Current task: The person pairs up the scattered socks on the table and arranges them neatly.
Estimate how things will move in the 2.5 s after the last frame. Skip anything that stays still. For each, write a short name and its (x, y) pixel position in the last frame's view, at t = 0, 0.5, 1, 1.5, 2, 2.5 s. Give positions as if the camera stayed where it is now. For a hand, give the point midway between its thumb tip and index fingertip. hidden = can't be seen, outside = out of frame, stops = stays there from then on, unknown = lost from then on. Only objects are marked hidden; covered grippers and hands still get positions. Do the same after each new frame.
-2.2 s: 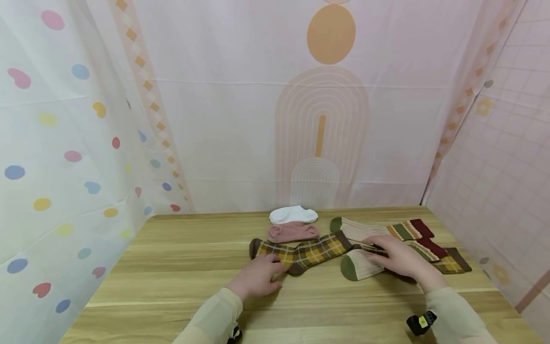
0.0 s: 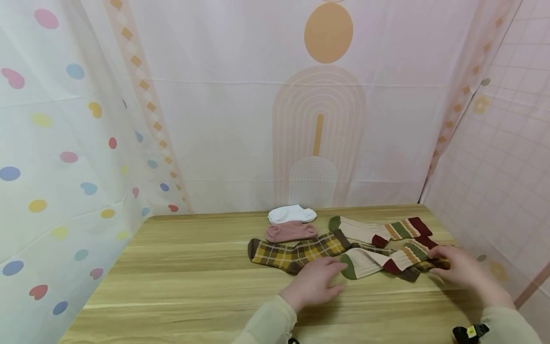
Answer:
yellow-brown plaid sock: (418, 268) (418, 269) (429, 247) (438, 236) (438, 239) (420, 228)
cream striped sock with green toe: (394, 262) (394, 262) (397, 252) (400, 250) (396, 252) (385, 272)
left hand: (331, 274) (339, 277) (348, 279) (347, 277) (345, 274) (339, 266)
right hand: (414, 264) (412, 259) (415, 235) (416, 225) (411, 222) (402, 205)

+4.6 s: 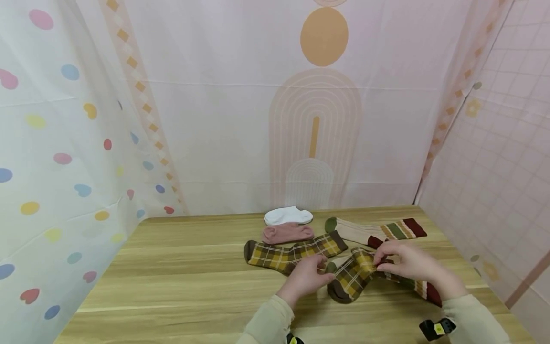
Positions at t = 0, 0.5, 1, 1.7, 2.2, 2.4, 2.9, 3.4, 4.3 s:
yellow-brown plaid sock: (363, 263) (361, 267) (361, 267) (361, 267) (361, 267) (361, 267) (362, 268) (365, 266) (349, 258)
left hand: (318, 266) (316, 268) (318, 273) (322, 276) (324, 279) (324, 279) (324, 279) (315, 270) (283, 246)
right hand: (361, 265) (370, 250) (380, 244) (377, 251) (374, 257) (374, 258) (377, 261) (388, 245) (386, 225)

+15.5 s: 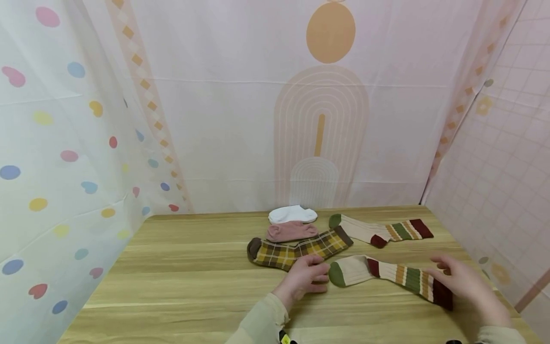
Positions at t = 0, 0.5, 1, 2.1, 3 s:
cream striped sock with green toe: (388, 271) (388, 272) (388, 272) (387, 271) (381, 260)
left hand: (313, 261) (315, 262) (320, 263) (323, 267) (309, 247)
right hand: (413, 261) (423, 277) (424, 281) (422, 260) (414, 242)

